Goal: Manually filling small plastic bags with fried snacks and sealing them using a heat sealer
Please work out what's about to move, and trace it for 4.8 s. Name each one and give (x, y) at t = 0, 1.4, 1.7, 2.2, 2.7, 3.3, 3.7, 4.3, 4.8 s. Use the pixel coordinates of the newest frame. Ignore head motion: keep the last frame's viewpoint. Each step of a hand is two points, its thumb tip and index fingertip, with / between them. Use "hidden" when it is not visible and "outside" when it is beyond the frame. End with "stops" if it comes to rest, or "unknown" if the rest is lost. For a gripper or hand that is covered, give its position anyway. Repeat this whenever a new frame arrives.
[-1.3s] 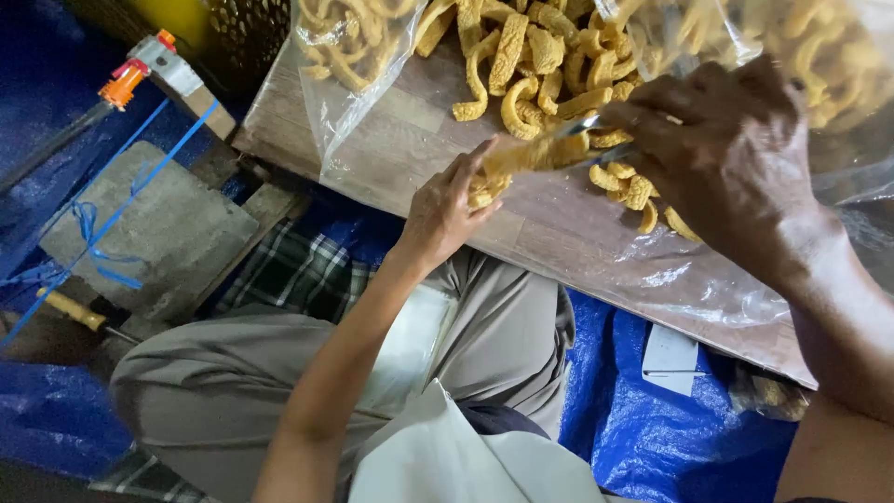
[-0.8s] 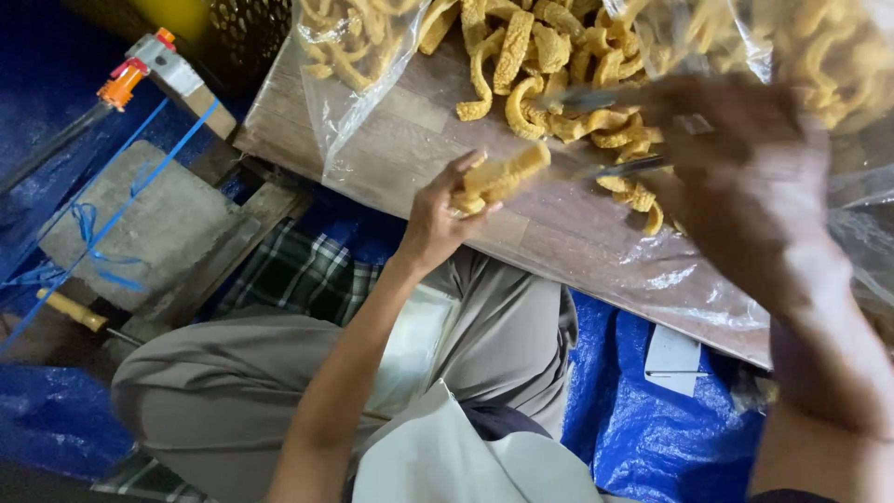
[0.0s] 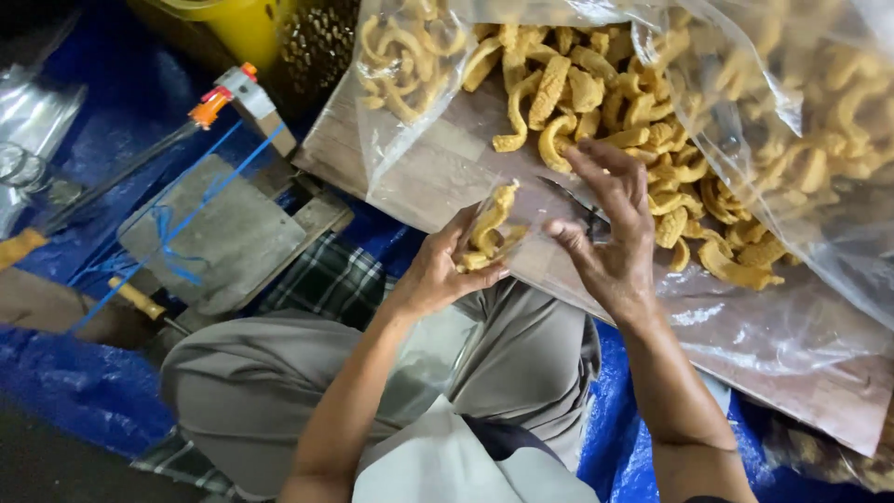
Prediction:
small clear plastic bag: (493, 231) (282, 248) (205, 242) (159, 230) (162, 219) (261, 251) (353, 126) hidden hidden
left hand: (503, 271)/(496, 197) (221, 225)/(217, 212) (162, 238)/(142, 217) (89, 213)/(84, 249) (91, 210)/(89, 246) (231, 256)/(242, 256) (446, 342)/(441, 309) (446, 345)/(436, 324) (454, 339)/(439, 333)
right hand: (539, 225)/(560, 153) (297, 179)/(305, 165) (229, 209)/(213, 185) (145, 174)/(162, 179) (156, 163)/(162, 166) (229, 214)/(242, 219) (324, 136)/(323, 115) (457, 342)/(460, 337) (466, 337)/(471, 312)

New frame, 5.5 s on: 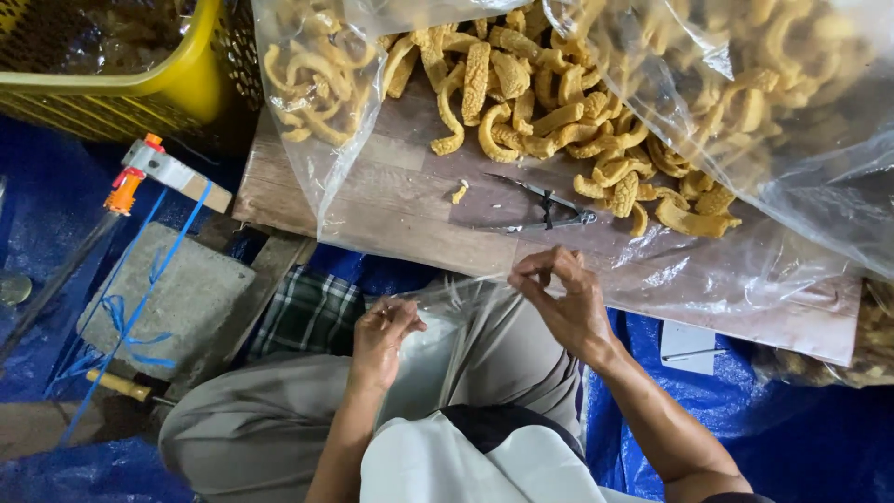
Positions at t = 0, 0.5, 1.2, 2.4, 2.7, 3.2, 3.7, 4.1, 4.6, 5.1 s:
metal tongs: (542, 208) (542, 163) (567, 121) (596, 181) (621, 172) (530, 229) (530, 149) (517, 131) (624, 135) (612, 94)
small clear plastic bag: (450, 298) (391, 285) (405, 218) (424, 221) (434, 220) (464, 281) (404, 236) (373, 243) (404, 216) (397, 209)
ridged fried snack strip: (476, 80) (476, 80) (476, 80) (417, 228) (426, 224) (458, 290) (407, 268) (373, 262) (408, 229) (401, 214)
left hand: (413, 307)/(411, 304) (372, 307)/(378, 296) (376, 252)/(388, 241) (382, 262)/(393, 252) (380, 250)/(391, 243) (399, 311)/(439, 292) (423, 294)/(413, 266) (407, 283)/(387, 249) (422, 250)/(402, 224) (407, 254)/(399, 230)
right hand: (508, 282)/(515, 275) (528, 199)/(546, 169) (564, 139)/(574, 112) (588, 198)/(598, 173) (634, 181)/(646, 155) (550, 213)/(527, 195) (528, 176)/(524, 137) (521, 151)/(519, 128) (658, 152)/(638, 112) (668, 85)/(625, 66)

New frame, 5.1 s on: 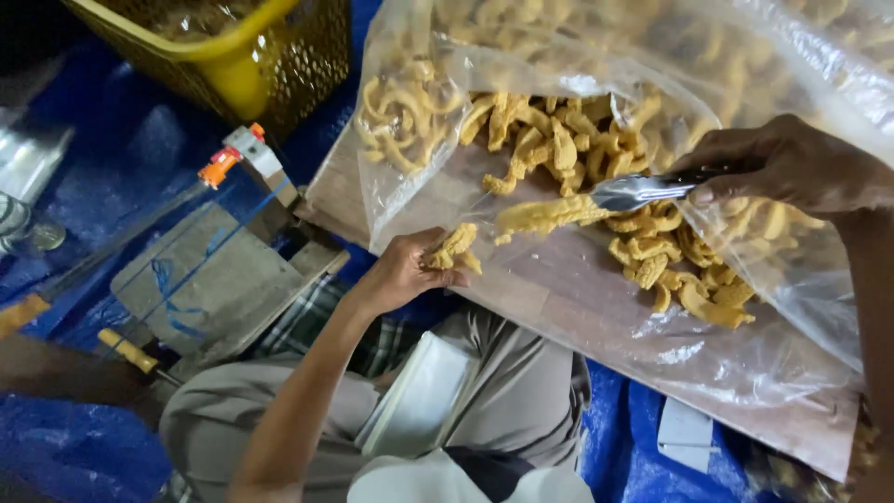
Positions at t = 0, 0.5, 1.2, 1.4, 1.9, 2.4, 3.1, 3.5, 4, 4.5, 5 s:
metal tongs: (654, 189) (678, 157) (612, 191) (628, 182) (596, 177) (603, 172) (615, 161) (589, 204) (587, 208) stops
small clear plastic bag: (464, 240) (508, 233) (480, 240) (482, 237) (468, 229) (469, 220) (512, 202) (514, 202) (514, 262) (515, 261) (493, 290)
ridged fried snack strip: (453, 247) (498, 234) (474, 244) (474, 242) (459, 236) (457, 228) hidden hidden hidden hidden hidden
straight fried snack strip: hidden hidden hidden hidden hidden hidden hidden hidden (524, 222) (571, 160) (562, 176)
left hand: (463, 282)/(461, 259) (514, 264)/(505, 255) (501, 261)/(483, 253) (495, 271)/(487, 250) (480, 258)/(472, 242) (481, 253)/(470, 230) (512, 234)/(500, 195) (515, 249)/(510, 211) (504, 292)/(498, 258) (512, 304)/(512, 243) (483, 331)/(493, 285)
right hand: (714, 192)/(680, 169) (695, 188)/(708, 153) (607, 205)/(620, 186) (638, 200)/(644, 181) (601, 191)/(607, 164) (603, 187)/(615, 160) (660, 151)/(648, 142) (581, 215)/(604, 174) (530, 246)/(544, 219) (581, 180)/(584, 186) (529, 281)/(536, 267)

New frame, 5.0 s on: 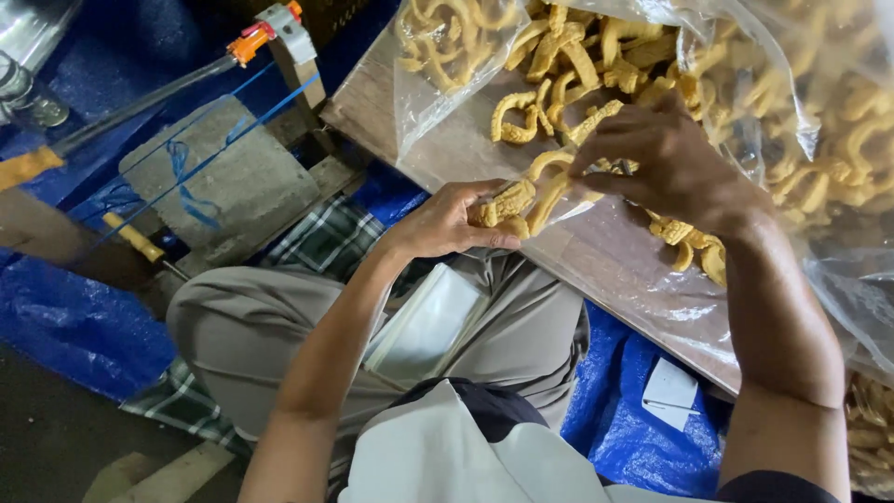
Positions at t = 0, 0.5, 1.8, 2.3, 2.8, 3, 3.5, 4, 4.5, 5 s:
small clear plastic bag: (528, 204) (497, 219) (148, 172) (135, 171) (132, 159) (131, 160) (240, 226) hidden hidden hidden
small clear plastic bag: hidden hidden hidden hidden hidden hidden hidden hidden (439, 288) (464, 307)
left hand: (512, 246)/(526, 201) (488, 254)/(515, 186) (92, 161)/(60, 127) (53, 153)/(48, 180) (47, 143)/(46, 173) (41, 142)/(42, 174) (176, 220)/(189, 223) (448, 314)/(445, 279) (439, 314)/(442, 304) (455, 324)/(458, 313)
right hand: (571, 195)/(578, 183) (597, 203)/(563, 223) (182, 123)/(173, 95) (137, 110)/(155, 112) (136, 92)/(146, 97) (135, 93)/(146, 98) (254, 181)/(256, 184) (382, 46)/(367, 83) (447, 297)/(445, 278) (495, 309)/(496, 302)

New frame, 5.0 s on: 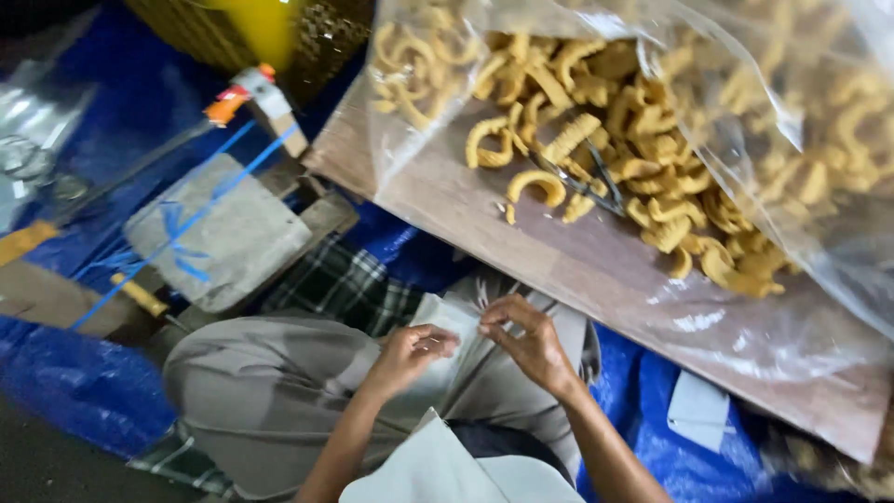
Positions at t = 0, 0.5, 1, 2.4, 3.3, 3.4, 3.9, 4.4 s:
metal tongs: (590, 175) (590, 175) (587, 179) (622, 186) (642, 194) (654, 170) (561, 185) (621, 180)
small clear plastic bag: (454, 333) (504, 304) (436, 274) (462, 243) (492, 245) (471, 226) (472, 221) (464, 217)
C-shaped fried snack: (535, 180) (535, 180) (535, 180) (556, 175) (521, 202) (483, 189) (473, 203) (462, 196)
straight fried snack strip: (570, 138) (570, 138) (570, 138) (570, 138) (570, 138) (570, 138) (522, 176) (522, 185)
left hand: (449, 351)/(453, 341) (453, 319)/(454, 318) (415, 298)/(417, 284) (435, 271)/(440, 262) (462, 274)/(476, 263) (445, 267)/(458, 254) (435, 260)/(445, 246) (429, 251)/(440, 237)
right hand: (481, 332)/(481, 325) (551, 297)/(554, 304) (580, 207)/(608, 156) (646, 208)/(648, 185) (668, 209)/(671, 189) (687, 195)/(691, 160) (586, 201)/(582, 183) (629, 203)/(633, 170)

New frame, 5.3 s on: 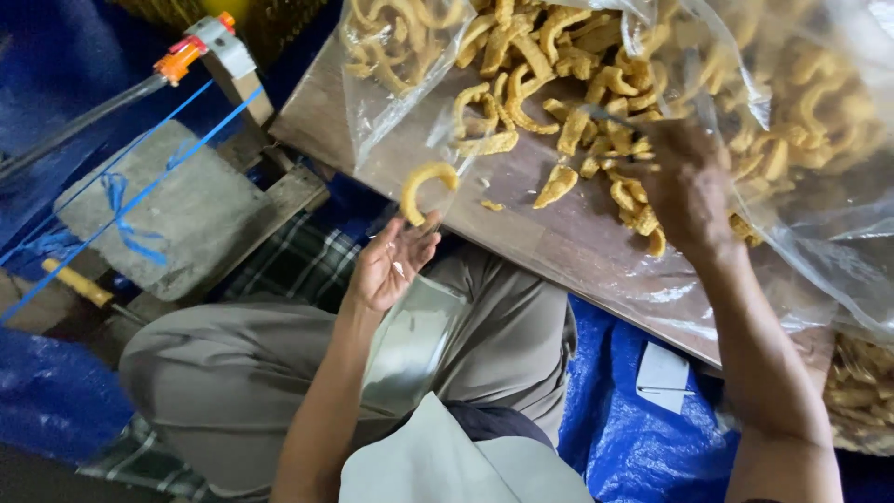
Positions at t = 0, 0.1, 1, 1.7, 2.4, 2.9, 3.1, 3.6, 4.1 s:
metal tongs: (622, 141) (597, 158) (609, 127) (650, 125) (652, 160) (653, 183) (653, 192) (626, 192) (613, 184)
small clear plastic bag: (433, 182) (423, 186) (497, 187) (520, 197) (509, 213) (518, 225) (520, 212) (521, 231) (528, 213)
C-shaped fried snack: (420, 182) (412, 179) (481, 203) (507, 191) (498, 208) (507, 225) (502, 217) (509, 232) (512, 220)
long fried snack strip: hidden hidden hidden (607, 81) (585, 141) (572, 178) (567, 192) (565, 225) (556, 208)
left hand: (391, 223)/(417, 212) (373, 220)/(403, 199) (468, 270)/(484, 200) (500, 244)/(506, 193) (485, 259)/(498, 210) (491, 264)/(503, 215) (492, 264)/(503, 215) (489, 277)/(505, 232) (502, 272)/(514, 229)
right hand: (620, 155)/(634, 124) (623, 150)/(616, 136) (627, 151)/(632, 119) (687, 154)/(674, 130) unknown

